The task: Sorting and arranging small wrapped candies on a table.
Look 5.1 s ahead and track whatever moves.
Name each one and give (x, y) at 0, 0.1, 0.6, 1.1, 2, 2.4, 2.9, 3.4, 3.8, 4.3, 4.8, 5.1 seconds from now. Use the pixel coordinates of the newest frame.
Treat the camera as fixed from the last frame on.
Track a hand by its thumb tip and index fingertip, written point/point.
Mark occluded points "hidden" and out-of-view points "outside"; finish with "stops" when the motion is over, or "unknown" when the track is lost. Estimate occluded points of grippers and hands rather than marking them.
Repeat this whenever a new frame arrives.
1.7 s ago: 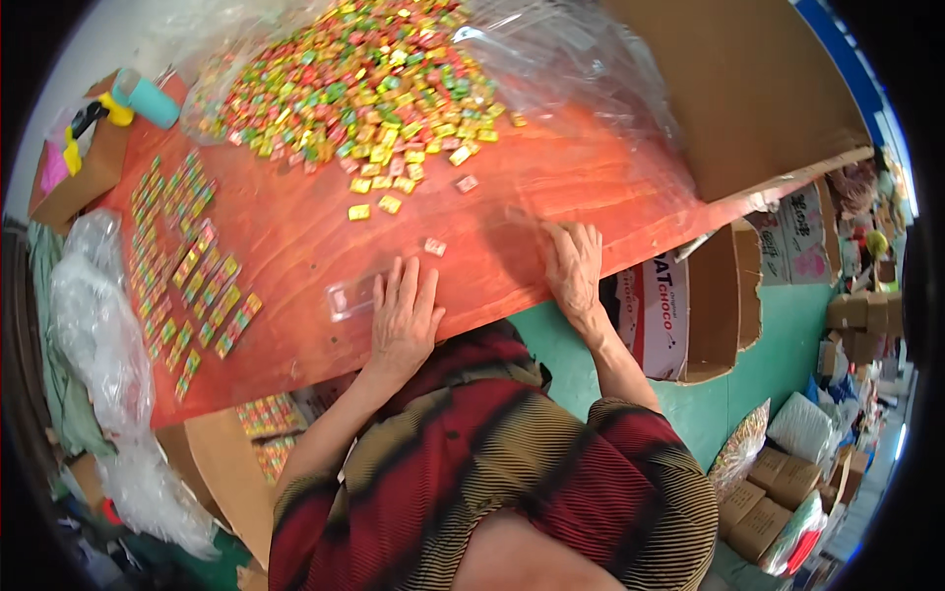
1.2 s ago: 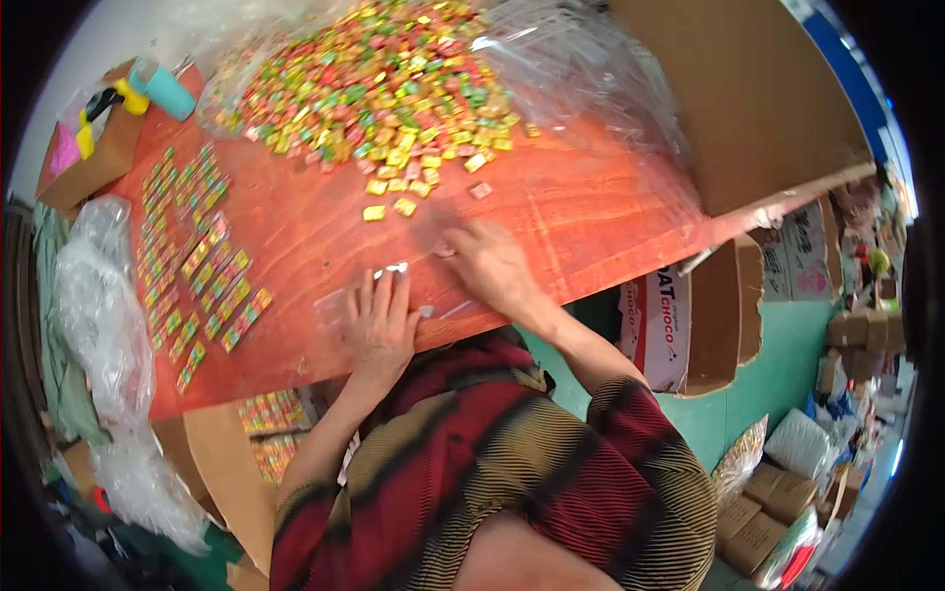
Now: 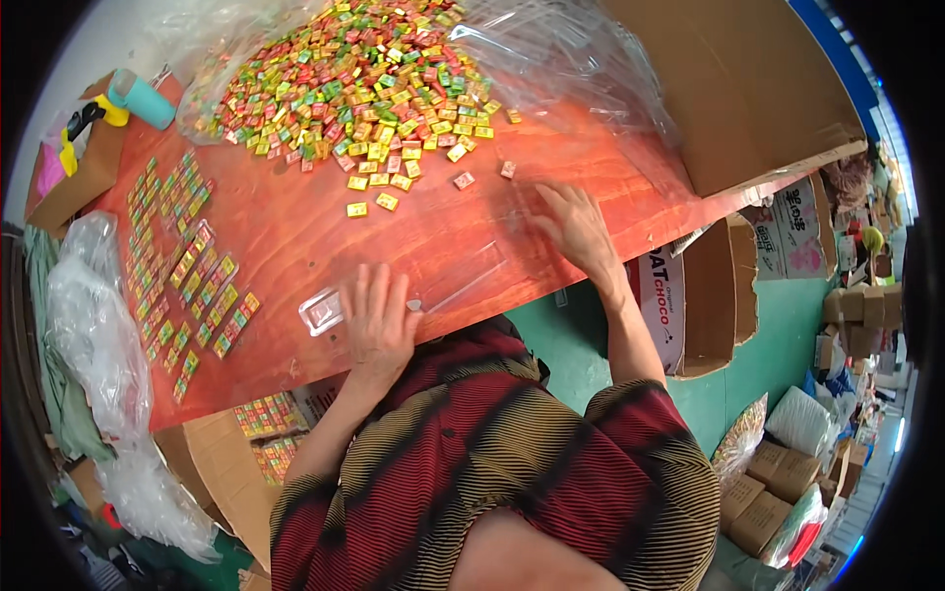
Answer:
clear plastic tray: (343, 303) (346, 303) (346, 303) (342, 306) (241, 331) stops
clear plastic tray: (461, 276) (461, 276) (456, 280) (375, 289) stops
clear plastic tray: (524, 219) (519, 235) (464, 245) stops
left hand: (418, 313)/(402, 276) (439, 315)/(424, 276) (443, 312)/(453, 290) (401, 322)/(379, 282) (271, 300)/(240, 281) (310, 285)/(283, 255) (375, 182)/(358, 152) (272, 206)/(250, 189) (268, 207)/(247, 193) (251, 124)/(242, 129) (255, 119)/(237, 121) (337, 188)/(318, 160)
right hand: (539, 226)/(537, 194) (542, 238)/(541, 205) (566, 225)/(565, 201) (502, 300)/(486, 278) (469, 249)/(457, 233) (447, 296)/(428, 273) (394, 168)/(374, 138) (266, 164)/(245, 153) (276, 143)/(265, 140) (343, 115)/(336, 109) (356, 167)/(353, 158) (392, 148)/(376, 135)

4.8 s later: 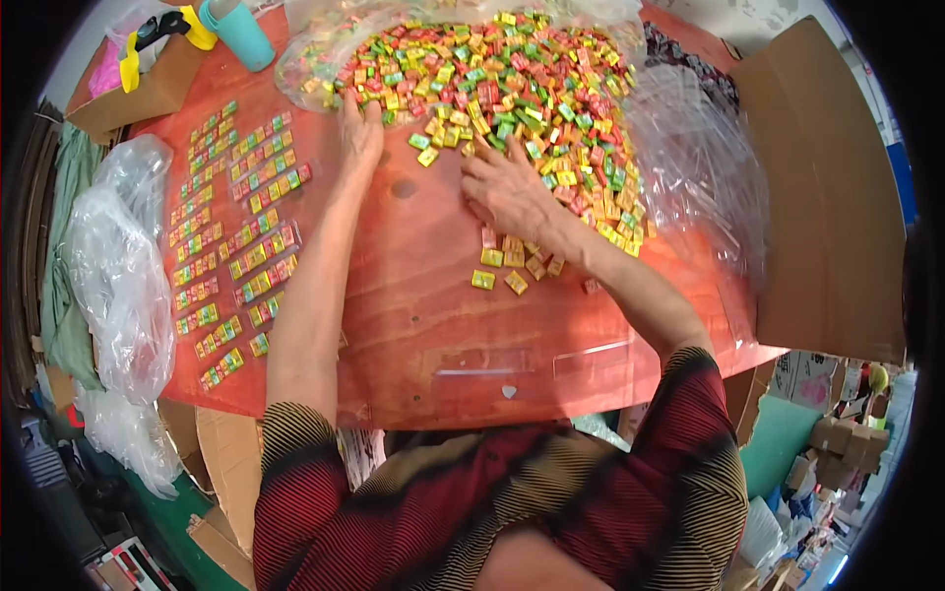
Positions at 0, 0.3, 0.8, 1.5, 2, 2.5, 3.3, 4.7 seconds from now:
clear plastic tray: (483, 362) (483, 362) (503, 361) (506, 346) stops
clear plastic tray: (594, 359) (594, 359) (606, 351) (657, 357) stops
yellow wrapped candy: (515, 281) (515, 281) (515, 281) (515, 281) (511, 291) stops
left hand: (379, 102)/(352, 92) (464, 232)/(451, 191) (498, 346)/(499, 318) (486, 282)/(488, 261) (495, 285)/(493, 269) (495, 297)/(493, 270) (512, 303)/(512, 268) (497, 296)/(503, 268)
right hand: (479, 204)/(478, 193) (525, 203)/(514, 182) (560, 356)/(562, 335) (533, 274)/(528, 256) (531, 288)/(521, 269) (522, 289)/(512, 272) (540, 295)/(534, 273) (534, 257)/(531, 247)

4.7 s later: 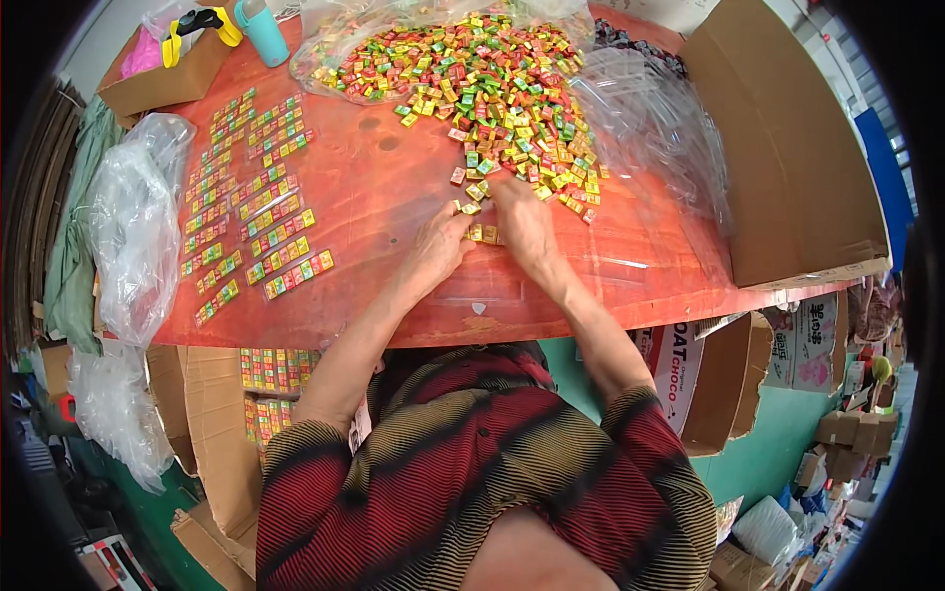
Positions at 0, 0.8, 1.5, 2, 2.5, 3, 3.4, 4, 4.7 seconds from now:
green wrapped candy: hidden hidden (484, 165) (484, 165) (484, 165) (484, 165) (484, 165) (485, 162) (509, 247)
left hand: (471, 248)/(475, 222) (465, 257)/(463, 222) (484, 254)/(483, 224) (480, 252)/(478, 228) (480, 257)/(475, 224) (493, 259)/(494, 229) (495, 260)/(497, 234) (503, 256)/(503, 232) (486, 258)/(486, 237)
right hand: (501, 206)/(498, 196) (500, 242)/(503, 226) (511, 224)/(513, 209) (502, 191)/(507, 185) (499, 244)/(503, 225) (539, 241)/(543, 223) (580, 189)/(584, 182) (495, 167)/(494, 163) (521, 245)/(526, 231)

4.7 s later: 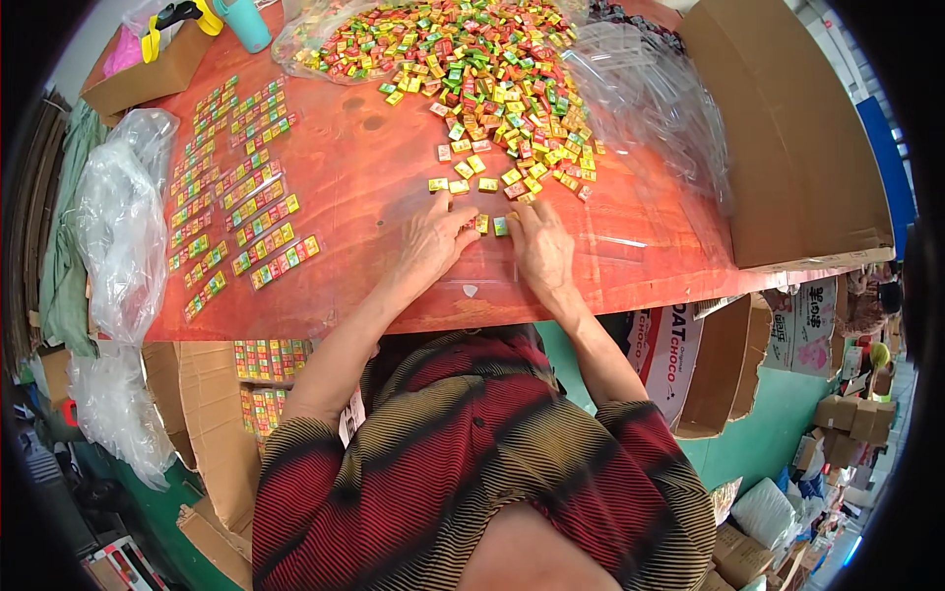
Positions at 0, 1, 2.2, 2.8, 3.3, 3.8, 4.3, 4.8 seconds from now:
clear plastic tray: (471, 269) (471, 269) (466, 274) (469, 272) (424, 289) (327, 298) (315, 294) (291, 301)
green wrapped candy: (501, 226) (492, 223) (475, 276) (472, 270) hidden hidden hidden hidden
row of wrapped candies: (481, 225) (479, 220) (471, 273) (471, 270) (412, 292) (332, 295) (318, 294) (289, 301)
left hand: (477, 239)/(476, 216) (465, 237)/(469, 215) (470, 314)/(469, 265) (476, 288)/(465, 247) (472, 294)/(459, 254) (352, 305)/(347, 277) (331, 311)/(316, 284) (354, 314)/(334, 285)
right hand: (513, 224)/(518, 210) (501, 239)/(495, 212) (499, 279)/(491, 258) (495, 278)/(494, 253) (468, 317)/(466, 255) (485, 279)/(475, 251) (476, 290)/(469, 266) (604, 253)/(618, 233)

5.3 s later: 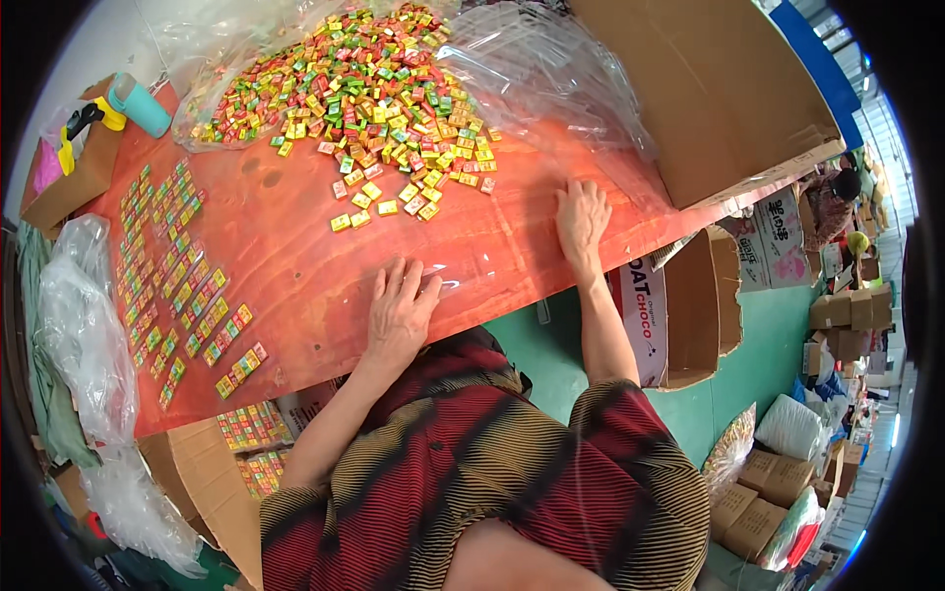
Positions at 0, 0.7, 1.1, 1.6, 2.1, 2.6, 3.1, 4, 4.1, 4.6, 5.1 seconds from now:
clear plastic tray: (450, 281) (398, 304) stops
left hand: (438, 306)/(439, 280) (363, 248)/(357, 224) (361, 234)/(354, 215) (371, 247)/(348, 231) (378, 231)/(361, 218) (396, 230)/(380, 196) (392, 239)/(377, 212) (367, 248)/(358, 227) stops
right hand: (563, 196)/(573, 188) (423, 224)/(414, 209) (405, 207)/(407, 190) (376, 228)/(383, 218) (386, 210)/(389, 198) (419, 199)/(411, 174) (406, 217)/(401, 207) (367, 155)/(370, 152) (372, 147)/(374, 146) (368, 161)/(375, 154) (372, 175)/(369, 174)

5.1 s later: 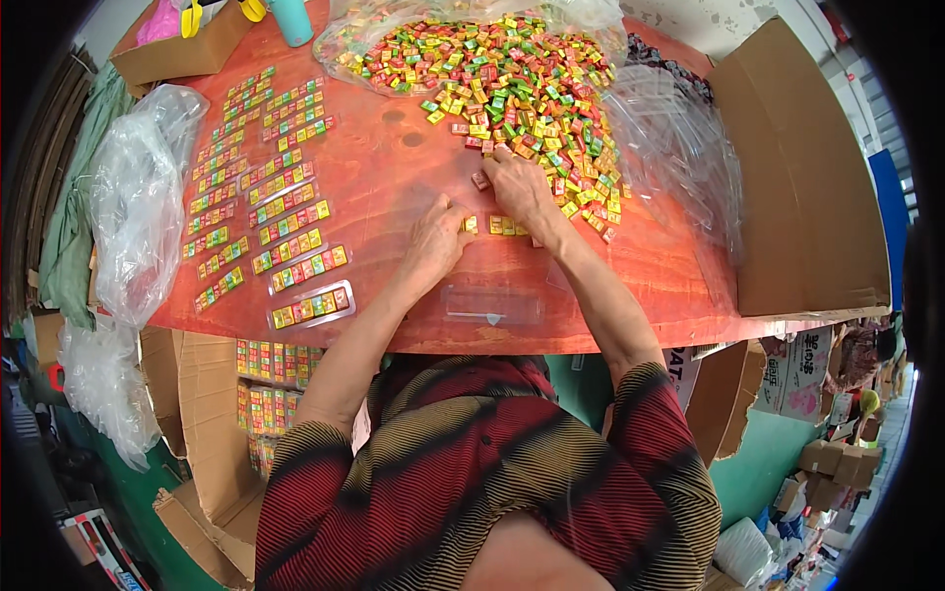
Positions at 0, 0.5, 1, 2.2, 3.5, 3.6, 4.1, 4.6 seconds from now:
row of wrapped candies: (505, 225) (505, 225) (505, 225) (506, 227) (495, 230) (493, 230) (495, 255) (494, 316)
left hand: (474, 240)/(470, 219) (469, 241)/(466, 221) (462, 248)/(459, 215) (498, 244)/(497, 221) (483, 245)/(487, 219) (482, 245)/(484, 219) (477, 271)/(478, 248) (473, 342)/(469, 306)
right hand: (500, 178)/(496, 175) (500, 189)/(495, 183) (510, 225)/(512, 214) (517, 224)/(525, 218) (522, 244)/(518, 220) (522, 246)/(516, 222) (519, 271)/(515, 246) (517, 344)/(524, 311)

